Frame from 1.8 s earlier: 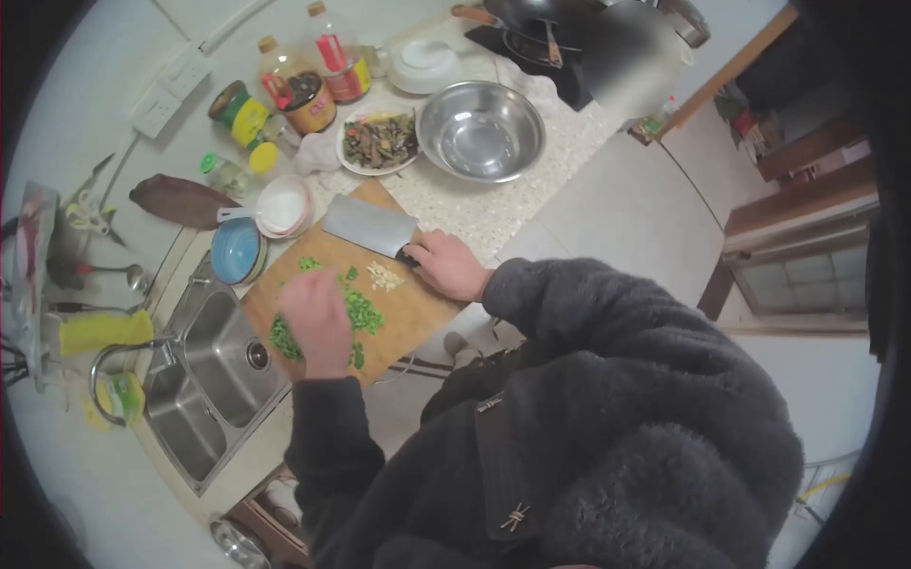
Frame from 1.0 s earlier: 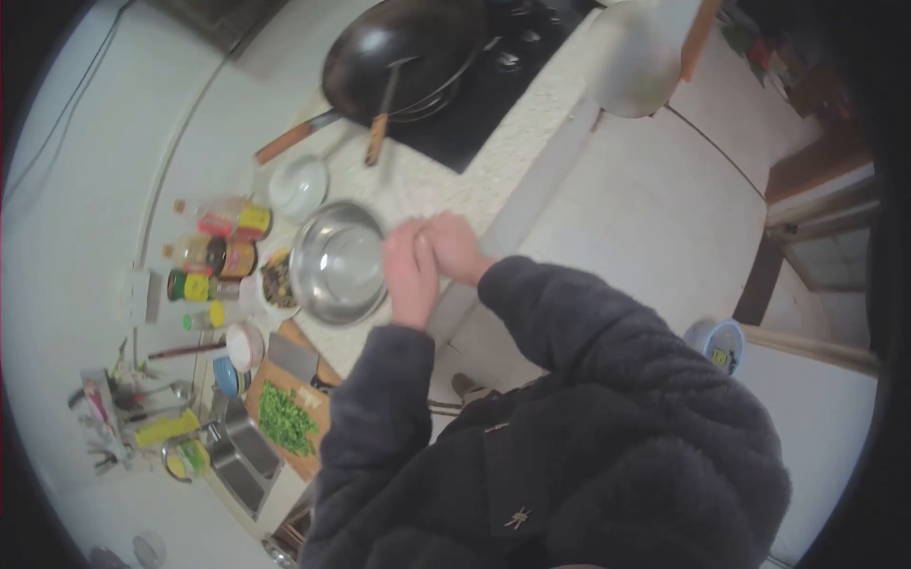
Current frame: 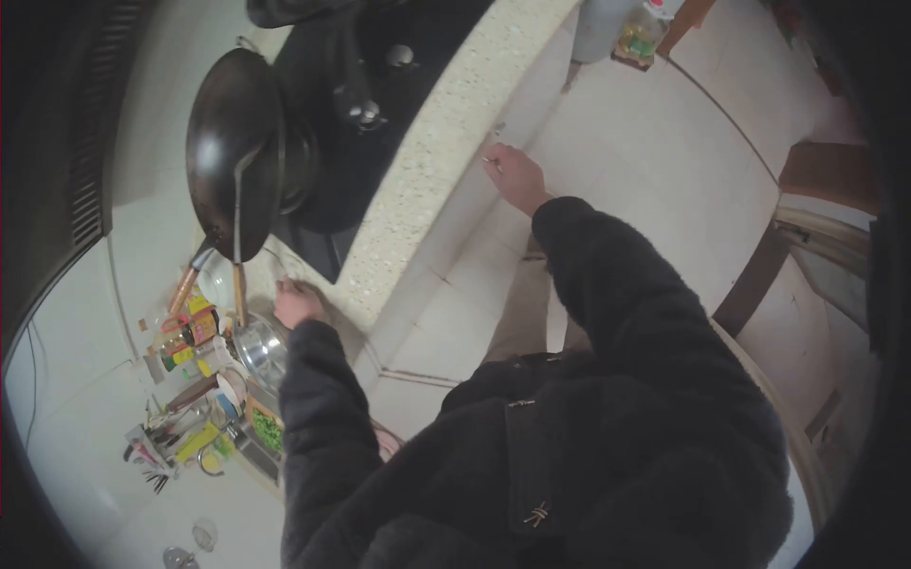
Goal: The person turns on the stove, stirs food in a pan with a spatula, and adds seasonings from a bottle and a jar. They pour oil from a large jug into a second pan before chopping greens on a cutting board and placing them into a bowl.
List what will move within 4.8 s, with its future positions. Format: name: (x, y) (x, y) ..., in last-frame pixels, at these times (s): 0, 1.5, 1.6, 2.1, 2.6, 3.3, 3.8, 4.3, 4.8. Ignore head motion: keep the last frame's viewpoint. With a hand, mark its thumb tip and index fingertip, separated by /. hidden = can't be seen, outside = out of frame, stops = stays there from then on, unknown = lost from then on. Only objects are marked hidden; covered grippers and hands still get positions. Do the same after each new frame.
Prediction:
small red sauce bottle with white cap: hidden (499, 285) (444, 345) (306, 454) (280, 426) stops
white wiping cloth: (292, 273) (314, 317) stops
white cabinet door: (458, 213) (494, 291) (489, 251) (445, 249) hidden hidden hidden hidden hidden
round stove knob: (366, 114) (366, 114) (366, 114) (380, 107) (384, 104) (372, 126) (372, 133) (375, 123) (375, 123)
round stove knob: (400, 55) (400, 55) (400, 55) hidden hidden hidden hidden (398, 76) (408, 55)
left hand: (297, 285)/(290, 280) (475, 309)/(456, 307) (426, 381)/(405, 376) (304, 470)/(304, 472) (272, 433)/(269, 434) (306, 420)/(301, 430) (431, 370)/(423, 374) (473, 385)/(468, 387) (432, 400)/(426, 401)
right hand: (488, 165)/(494, 168) (580, 306)/(580, 298) (573, 259)/(559, 244) (372, 113)/(389, 102) (396, 93)/(381, 101) (373, 112)/(369, 121) (379, 118)/(377, 121) (384, 75)/(383, 61) (413, 59)/(413, 50)

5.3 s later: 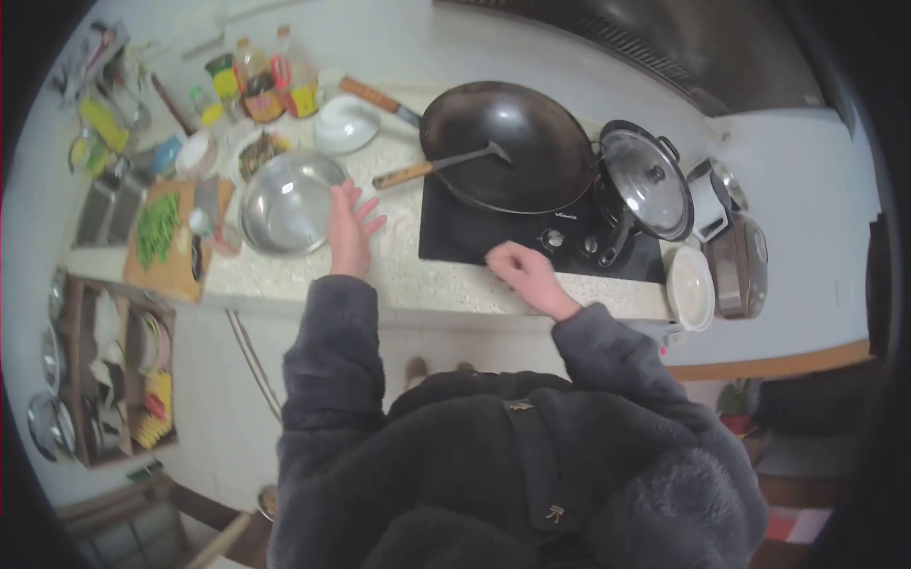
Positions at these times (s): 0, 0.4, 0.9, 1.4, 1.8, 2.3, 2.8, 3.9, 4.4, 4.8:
metal spatula with wooden handle: (447, 162) (508, 187) (657, 196) (712, 240) (722, 249) (707, 241) (672, 215) (673, 217) (703, 224) (734, 250)
steel pan lid with black knob: (648, 178) (648, 178) (648, 178) (649, 184) (660, 147) (631, 101) (618, 104) (606, 113) (648, 130) (668, 177)
left hand: (335, 190)/(349, 187) (470, 222)/(488, 224) (640, 192)/(639, 180) (677, 185)/(657, 163) (676, 143)/(663, 145) (648, 122)/(646, 134) (640, 104)/(636, 104) (633, 159)/(612, 122) (673, 134)/(659, 118) (684, 163)/(666, 147)
right hand: (498, 259)/(497, 267) (496, 200)/(487, 218) (665, 261)/(666, 275) (718, 283)/(714, 289) (726, 287)/(723, 292) (730, 266)/(719, 258) (699, 252)/(689, 243) (706, 245)/(694, 235) (724, 273)/(716, 259) (742, 290)/(735, 271)

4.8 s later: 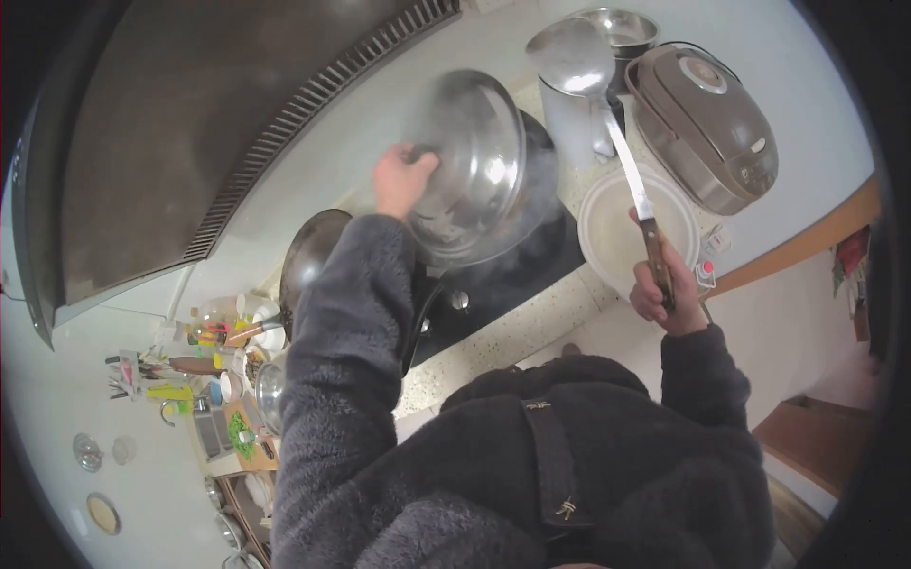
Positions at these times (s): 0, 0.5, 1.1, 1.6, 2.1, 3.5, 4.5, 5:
metal spatula with wooden handle: (626, 159) (614, 172) (397, 244) (327, 349) stops
white wiping cloth: hidden hidden (310, 403) (310, 403) (310, 403) hidden (324, 412) (361, 383)
left hand: (430, 156)/(412, 152) (468, 172)/(452, 170) (287, 385)/(305, 404) (281, 485)/(292, 494) (260, 449)/(272, 455) (152, 457)/(167, 473) (281, 462)/(286, 461) (281, 454)/(288, 455)
right hand: (658, 240)/(628, 216) (648, 236)/(618, 214) (442, 313)/(408, 306) (324, 382)/(318, 385) (331, 376)/(328, 384) (513, 364)/(519, 352) (327, 409)/(325, 399) (357, 390)/(369, 381)

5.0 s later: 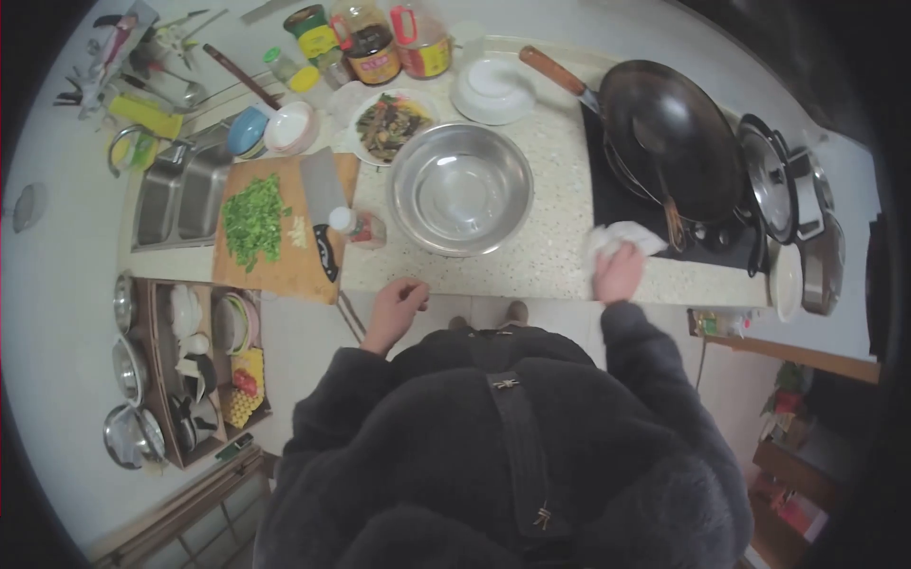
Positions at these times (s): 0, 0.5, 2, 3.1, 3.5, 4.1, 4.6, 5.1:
steel pan lid with black knob: (769, 178) (769, 178) (769, 178) (769, 178) (763, 173) (785, 157) (475, 210) (516, 206)
large soy sauce bottle with red handle: (366, 43) (366, 43) (472, 125) (514, 320) (551, 339) (519, 406) (445, 425) (432, 400)
white wiping cloth: (621, 243) (537, 224) hidden (528, 202) (528, 202) (528, 202) hidden hidden
small yellow bottle cap: outside outside (535, 5) (641, 274) (651, 277) stops
left hand: (424, 287)/(426, 291) (408, 102)/(406, 121) (512, 37)/(503, 54) (608, 350)/(594, 381) (647, 349)/(646, 394) (571, 445)/(575, 461) (454, 465)/(460, 485) (431, 429)/(426, 456)
right hand: (608, 247)/(624, 245) (543, 225)/(550, 202) outside/(658, 31) (661, 292)/(667, 270) (777, 175)/(782, 173) (806, 159)/(807, 150) (496, 211)/(496, 187) (569, 225)/(571, 193)

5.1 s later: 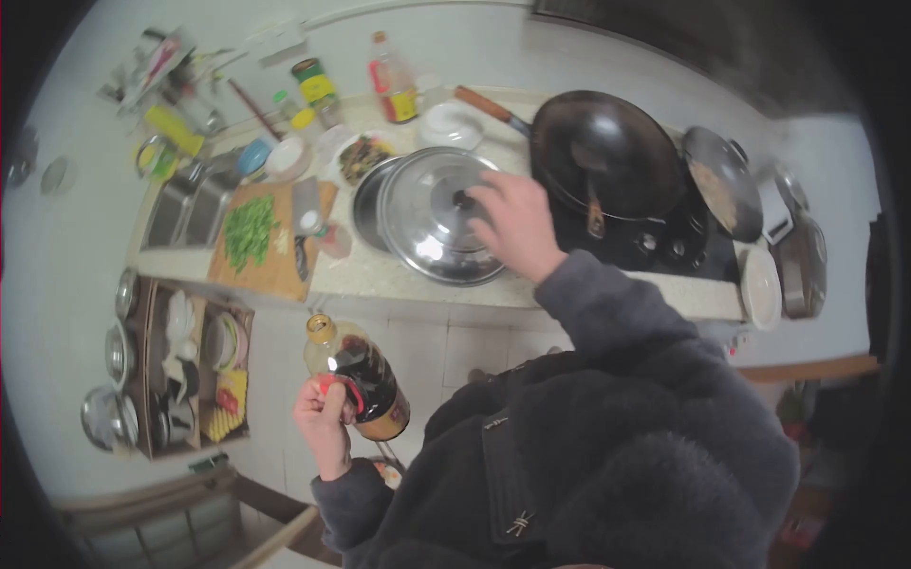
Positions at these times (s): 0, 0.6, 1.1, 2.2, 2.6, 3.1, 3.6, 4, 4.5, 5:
metal spatula with wooden handle: (592, 189) (595, 186) (762, 197) (786, 229) (783, 229) (786, 238) (787, 245) (785, 244) (773, 231) (775, 226)
steel pan lid with black knob: (448, 215) (476, 230) stops
large soy sauce bottle with red handle: (360, 381) (590, 206) (770, 188) (759, 192) (756, 189) (759, 184) (759, 182) (778, 162) (758, 117) (603, 46)
left hand: (341, 385)/(330, 406) (573, 167)/(557, 204) (772, 146)/(771, 160) (762, 173)/(763, 168) (760, 172)/(760, 166) (763, 167)/(763, 160) (764, 163)/(765, 156) (783, 135)/(781, 139) (755, 86)/(750, 97) (584, 13)/(573, 33)
right hand: (479, 216)/(477, 187) (588, 210)/(588, 223) (790, 245)/(781, 245) (820, 272)/(807, 253) (818, 272)/(804, 253) (817, 278)/(805, 260) (816, 284)/(805, 268) (812, 277)/(802, 264) (803, 235)/(798, 234) (794, 222)/(789, 225)

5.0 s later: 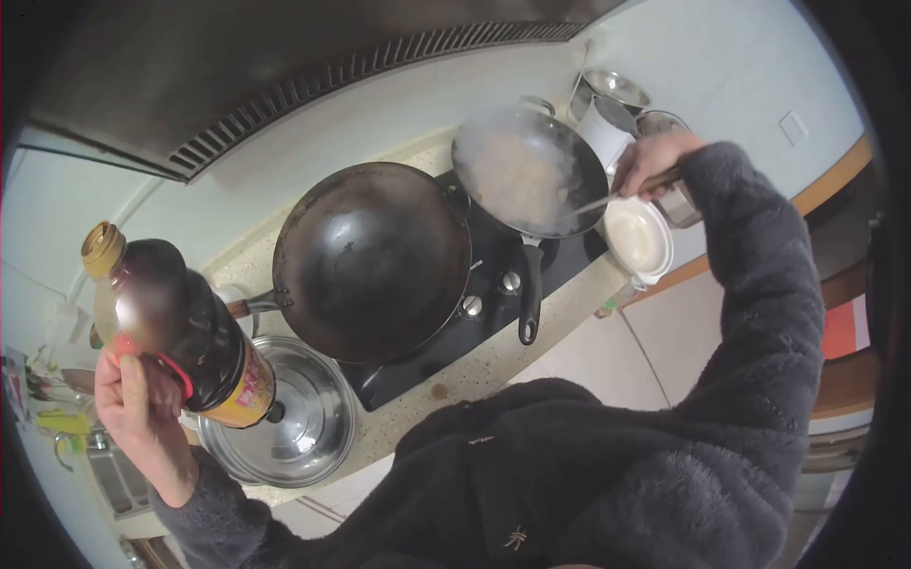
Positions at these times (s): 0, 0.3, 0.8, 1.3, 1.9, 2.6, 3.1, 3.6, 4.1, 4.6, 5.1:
metal spatula with wooden handle: (598, 203) (560, 159) (569, 162) (570, 167) (572, 172) (571, 159) (568, 158) (565, 156) (604, 209) (569, 183) (552, 168)
large soy sauce bottle with red handle: (182, 330) (195, 338) (227, 334) (277, 308) (303, 317) (299, 316) (249, 302) (164, 269) (128, 287) (178, 256) (210, 252)
left hand: (130, 346)/(148, 376) (136, 354)/(152, 380) (164, 354)/(182, 380) (208, 317)/(221, 367) (228, 327)/(241, 374) (232, 326)/(244, 375) (157, 322)/(187, 344) (80, 302)/(104, 268) (72, 317)/(90, 307) (118, 269)/(130, 264) (158, 238)/(179, 230)
right hand: (621, 197)/(616, 198) (588, 172)/(593, 178) (591, 158)/(592, 164) (621, 177)/(624, 175) (588, 192)/(594, 196) (596, 168)/(599, 166) (595, 138)/(593, 135) (592, 166)/(582, 156) (675, 219)/(660, 209) (594, 201)/(583, 184) (602, 195)/(584, 182)

